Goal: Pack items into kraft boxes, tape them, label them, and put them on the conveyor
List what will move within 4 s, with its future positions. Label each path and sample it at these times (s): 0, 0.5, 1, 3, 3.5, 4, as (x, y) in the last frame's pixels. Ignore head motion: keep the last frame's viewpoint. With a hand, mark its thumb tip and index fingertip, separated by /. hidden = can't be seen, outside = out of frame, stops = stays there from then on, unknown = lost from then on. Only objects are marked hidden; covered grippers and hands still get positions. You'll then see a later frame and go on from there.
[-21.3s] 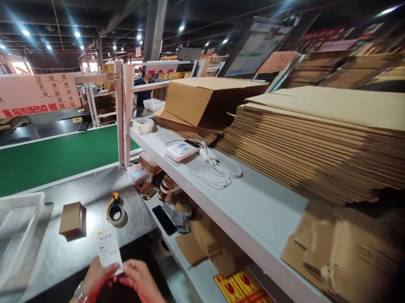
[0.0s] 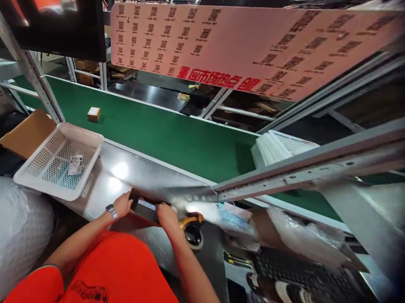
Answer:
left hand: (131, 200)/(132, 191) (127, 196)/(129, 193) (141, 205)/(139, 192) (134, 217)/(137, 199) (134, 216)/(138, 191) (136, 219)/(140, 196)
right hand: (159, 210)/(154, 209) (166, 211)/(169, 202) (153, 207)/(158, 205) (149, 207)/(148, 208) (149, 204)/(144, 195) (157, 207)/(160, 203)

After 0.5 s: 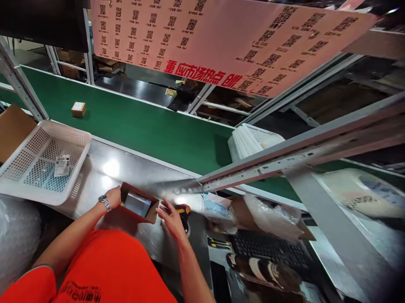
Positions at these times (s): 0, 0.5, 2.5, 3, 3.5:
left hand: (117, 194)/(119, 190) (132, 203)/(129, 189) (126, 214)/(128, 196) (125, 214)/(129, 188) (127, 216)/(131, 193)
right hand: (156, 206)/(158, 197) (143, 203)/(148, 200) (140, 203)/(138, 204) (139, 200)/(134, 192) (147, 203)/(150, 199)

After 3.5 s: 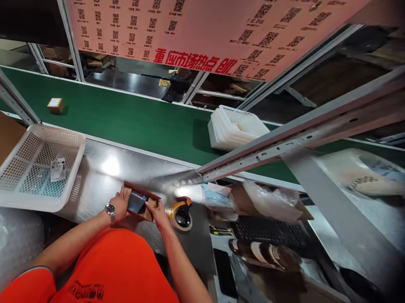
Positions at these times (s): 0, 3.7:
yellow tape dispenser: (181, 214) (143, 204)
larger kraft box: (140, 205) (133, 210)
left hand: (129, 215)/(130, 192) (124, 186)/(121, 190)
right hand: (147, 201)/(151, 196) (146, 212)/(144, 204)

